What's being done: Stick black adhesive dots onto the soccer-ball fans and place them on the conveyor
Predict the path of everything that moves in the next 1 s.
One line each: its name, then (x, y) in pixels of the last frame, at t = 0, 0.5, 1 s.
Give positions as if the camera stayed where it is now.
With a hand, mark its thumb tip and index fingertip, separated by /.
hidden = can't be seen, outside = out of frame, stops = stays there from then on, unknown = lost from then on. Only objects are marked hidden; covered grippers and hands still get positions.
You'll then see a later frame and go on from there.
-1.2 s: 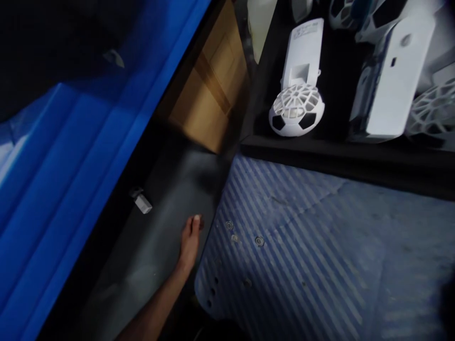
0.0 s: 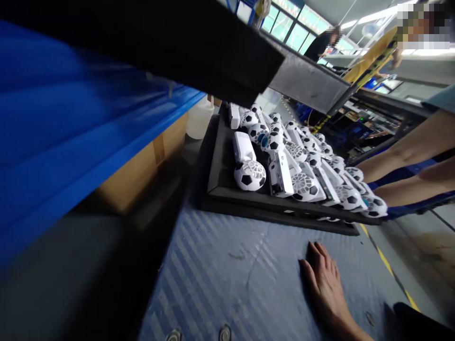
right hand: (304, 261)/(307, 245) (297, 260)/(302, 244) (289, 267)/(299, 248)

